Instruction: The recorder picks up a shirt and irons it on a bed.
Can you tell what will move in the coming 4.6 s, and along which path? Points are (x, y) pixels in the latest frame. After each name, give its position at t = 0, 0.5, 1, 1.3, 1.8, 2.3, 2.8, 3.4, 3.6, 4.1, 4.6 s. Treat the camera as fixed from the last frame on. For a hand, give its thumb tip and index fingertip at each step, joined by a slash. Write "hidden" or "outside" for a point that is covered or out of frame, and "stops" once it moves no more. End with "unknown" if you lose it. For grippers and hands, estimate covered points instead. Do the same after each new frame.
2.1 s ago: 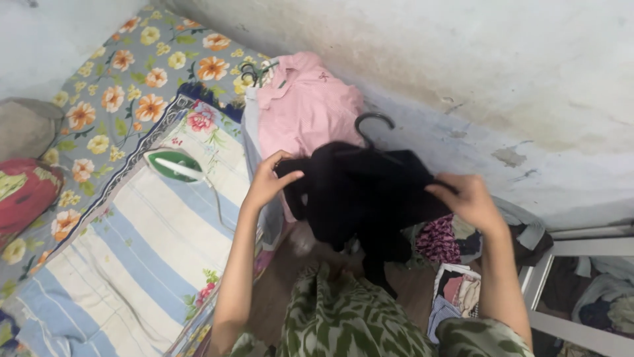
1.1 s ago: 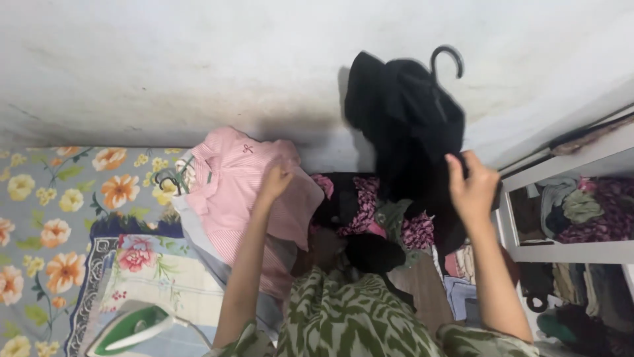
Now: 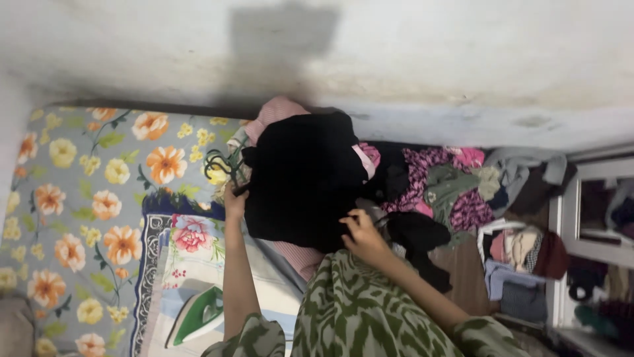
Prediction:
black garment on a hanger: (302, 180) (311, 165) (311, 165) (311, 165) (311, 165) (311, 165) hidden hidden hidden hidden hidden
blue and white striped shirt: (505, 277) (505, 277) (505, 277) (505, 277) (505, 277) (505, 277) (505, 277) (505, 277) (505, 277) (505, 277) (505, 262)
left hand: (249, 190)/(240, 177) (310, 178)/(302, 157) (337, 199)/(336, 173) (368, 218)/(367, 204) (434, 263)/(436, 263) (475, 289)/(479, 292) (558, 326)/(551, 327) (578, 331)/(568, 344) (529, 283)/(525, 288) (490, 257)/(483, 252) (491, 269)/(485, 264)
right hand: (342, 235)/(340, 218) (356, 223)/(360, 209) (384, 241)/(392, 230) (418, 263)/(426, 255) (458, 352)/(465, 352) outside outside/(505, 339) (556, 350)/(544, 343) (526, 321)/(516, 318) (497, 283)/(493, 281) (476, 275)/(467, 270)

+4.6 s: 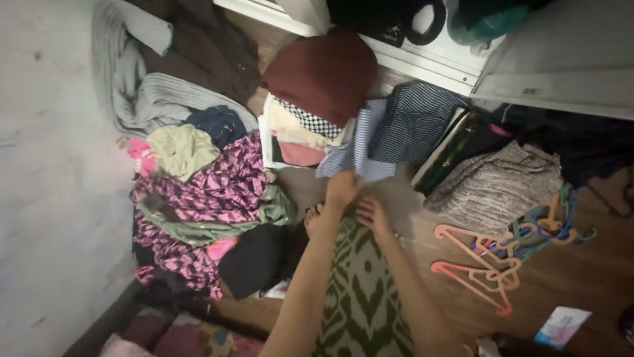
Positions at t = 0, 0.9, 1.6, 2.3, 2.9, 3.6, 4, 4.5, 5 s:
blue and white striped shirt: (357, 149) outside outside outside outside hidden hidden hidden hidden
left hand: (363, 176)/(355, 175) outside outside unknown
right hand: (369, 193)/(362, 192) outside outside outside outside unknown

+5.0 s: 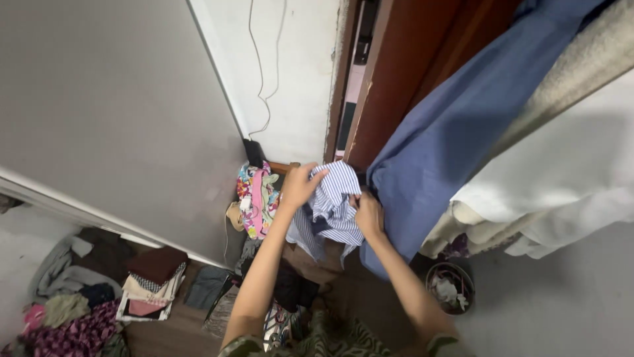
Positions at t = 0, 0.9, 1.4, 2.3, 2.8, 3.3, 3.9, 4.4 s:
blue and white striped shirt: (329, 206) (293, 177) (291, 166) (216, 227) outside outside outside outside
brown wooden door: (416, 74) (366, 53) (359, 46) (323, 124) hidden hidden hidden hidden
left hand: (327, 170)/(316, 168) (285, 135)/(294, 141) (273, 131)/(279, 131) (167, 193)/(180, 185) outside outside outside unknown
right hand: (355, 196)/(365, 186) (350, 139)/(347, 128) (350, 131)/(347, 120) (237, 219)/(232, 193) outside outside outside outside

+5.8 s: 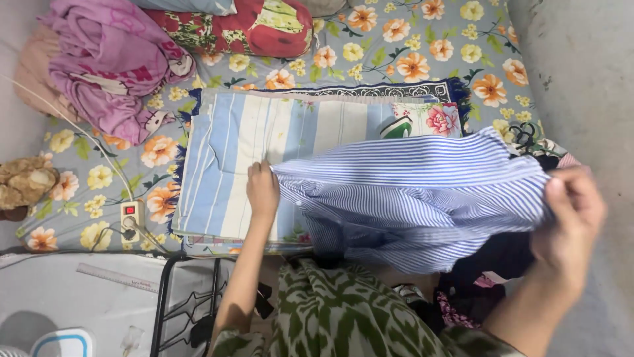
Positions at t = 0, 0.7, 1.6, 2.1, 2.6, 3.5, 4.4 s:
blue and white striped shirt: (406, 198) (431, 193) (403, 200) (377, 197) (321, 193) (292, 229) (278, 224)
left hand: (270, 175)/(268, 166) (293, 146)/(300, 131) (451, 259)/(435, 254) (354, 161)/(345, 154) (189, 167)/(204, 163) (267, 267)/(258, 263) (300, 256)/(272, 226)
right hand: (554, 189)/(551, 195) (630, 179)/(626, 182) (355, 199)/(349, 187) (359, 193)/(352, 177) (523, 131)/(525, 122) (419, 214)/(425, 202) (408, 199)/(409, 196)

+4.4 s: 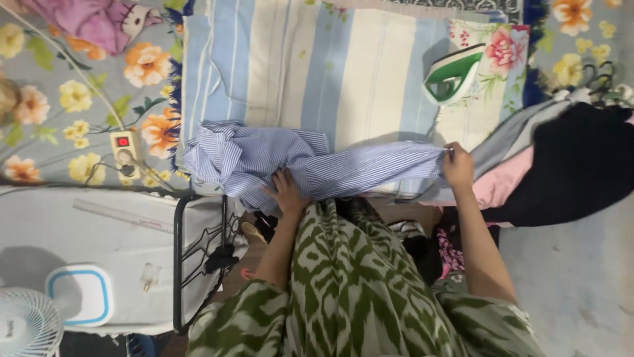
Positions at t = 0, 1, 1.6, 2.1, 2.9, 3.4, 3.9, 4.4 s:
blue and white striped shirt: (292, 167) (312, 159) (242, 78) (120, 39) (64, 179) (163, 145) (161, 153) (262, 107)
left hand: (314, 200)/(285, 168) (219, 172)/(208, 163) (9, 173)/outside unknown
right hand: (445, 150)/(446, 146) (476, 119)/(481, 113) unknown

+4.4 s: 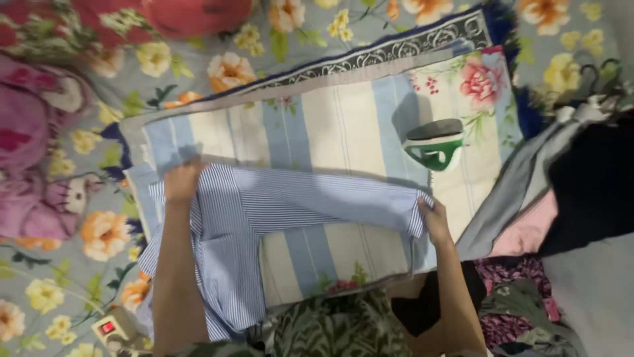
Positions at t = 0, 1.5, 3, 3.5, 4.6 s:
blue and white striped shirt: (243, 223) (229, 218) (229, 218) (229, 218) (241, 206)
green and white iron: (434, 147) (533, 213) (382, 184) (387, 185) (382, 189)
left hand: (208, 171)/(196, 166) (248, 238)/(252, 213) (243, 240)/(239, 216) stops
right hand: (421, 204)/(418, 202) (555, 223)/(573, 220) (379, 183)/(396, 173) (394, 190)/(405, 186) (432, 222)/(434, 219)

